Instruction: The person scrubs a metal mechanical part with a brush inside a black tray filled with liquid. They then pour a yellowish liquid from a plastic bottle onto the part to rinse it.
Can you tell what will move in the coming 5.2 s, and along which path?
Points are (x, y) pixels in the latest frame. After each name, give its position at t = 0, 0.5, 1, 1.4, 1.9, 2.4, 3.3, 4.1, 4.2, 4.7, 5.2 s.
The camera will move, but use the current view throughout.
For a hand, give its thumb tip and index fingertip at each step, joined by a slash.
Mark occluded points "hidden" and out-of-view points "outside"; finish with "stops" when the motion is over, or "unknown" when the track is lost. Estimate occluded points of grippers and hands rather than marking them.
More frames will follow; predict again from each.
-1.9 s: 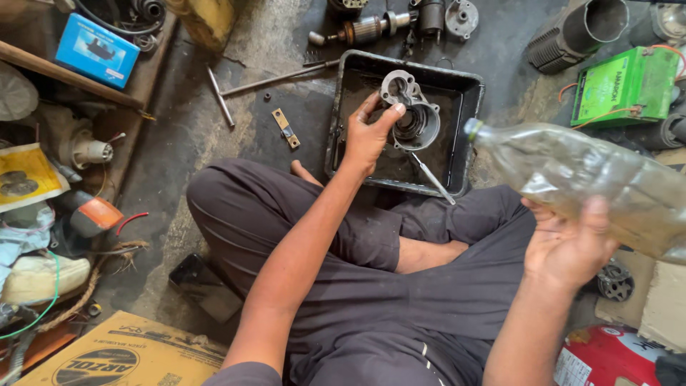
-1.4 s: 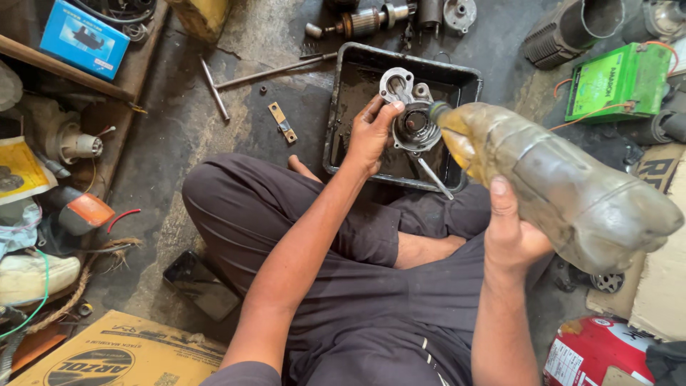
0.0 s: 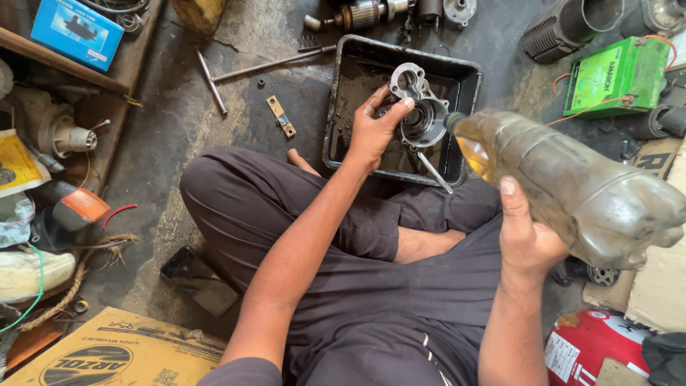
clear plastic bottle with blue cap: (568, 184) (569, 183) (576, 184) (571, 186) (583, 199) (581, 199) (589, 170) (627, 177) (625, 177) (603, 176) (580, 189)
silver cast metal motor housing: (419, 107) (422, 108) (422, 109) (423, 110) (421, 111) (423, 109) (422, 114) (492, 46) (482, 50) (410, 105) (415, 106)
left hand: (410, 104)/(403, 83) (413, 105)/(404, 82) (418, 109)/(404, 84) (416, 113)/(408, 82) (414, 114)/(405, 81) (416, 109)/(405, 81) (428, 123)/(414, 87) (461, 109)/(504, 93) (456, 114)/(500, 97) (399, 98)/(392, 80) (408, 102)/(395, 81)
right hand: (509, 182)/(554, 164) (502, 182)/(546, 160) (513, 178)/(559, 161) (518, 194)/(583, 168) (532, 199)/(599, 175) (541, 203)/(624, 183) (569, 188)/(633, 171) (664, 203)/(602, 180) (666, 200)/(599, 179) (641, 199)/(616, 166) (531, 191)/(604, 171)

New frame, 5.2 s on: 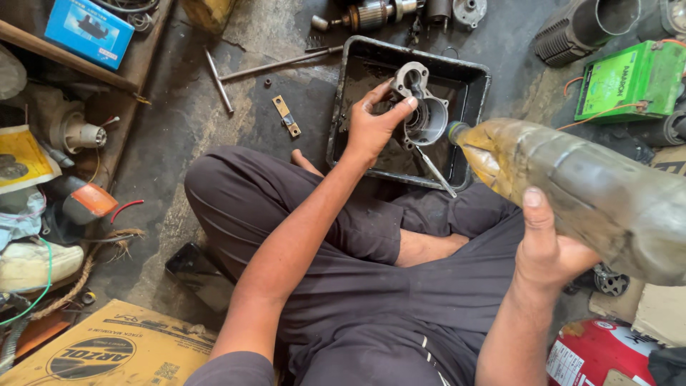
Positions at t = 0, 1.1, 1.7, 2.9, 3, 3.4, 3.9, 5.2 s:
clear plastic bottle with blue cap: (584, 193) (575, 188) (583, 196) (593, 202) (588, 207) (582, 177) (587, 174) (623, 140)
silver cast metal motor housing: (419, 106) (424, 107) (426, 113) (431, 116) (429, 116) (428, 113) (422, 96) (451, 116)
left hand: (411, 102)/(399, 81) (421, 109)/(404, 85) (413, 102)/(411, 92) (421, 115)/(415, 83) (421, 114)/(413, 84) (425, 119)/(416, 82) (421, 138)/(450, 118) (435, 167)/(440, 162)
right hand: (534, 195)/(610, 175) (506, 184)/(557, 166) (529, 199)/(614, 181) (548, 206)/(637, 194) (544, 208)/(633, 194) (573, 195)/(625, 180) (631, 198)/(592, 172) (607, 157)/outside

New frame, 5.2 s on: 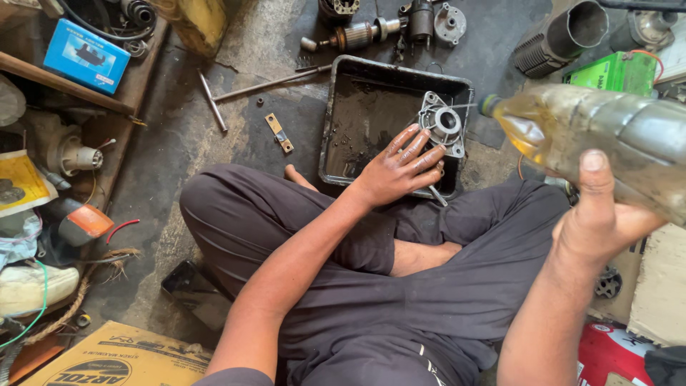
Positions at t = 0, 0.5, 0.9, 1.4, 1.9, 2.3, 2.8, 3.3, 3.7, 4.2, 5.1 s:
clear plastic bottle with blue cap: (602, 142) (599, 147) (601, 144) (588, 176) (589, 173) (583, 171) (578, 194) (568, 203) (568, 203) (579, 212) (581, 207)
silver cast metal motor housing: (442, 125) (441, 126) (447, 129) (427, 136) (417, 134) (423, 143) (416, 138) (420, 138) stops
left hand: (429, 174)/(433, 170) (429, 173)/(435, 169) (433, 178)/(434, 175) (414, 164)/(425, 136) (423, 145)/(408, 117) (406, 125)/(400, 119) (391, 113)/(396, 115) (401, 118)/(391, 118) (404, 119)/(392, 113) (394, 121)/(393, 113) (395, 120)/(401, 116)
right hand: (588, 158)/(666, 140) (580, 170)/(666, 149) (580, 164)/(664, 142) (571, 191)/(657, 167) (572, 193)/(655, 176) (554, 184)/(640, 166) (540, 203)/(615, 181) (512, 199)/(560, 175) (508, 199)/(549, 177) (533, 217)/(606, 197) (543, 221)/(632, 207)

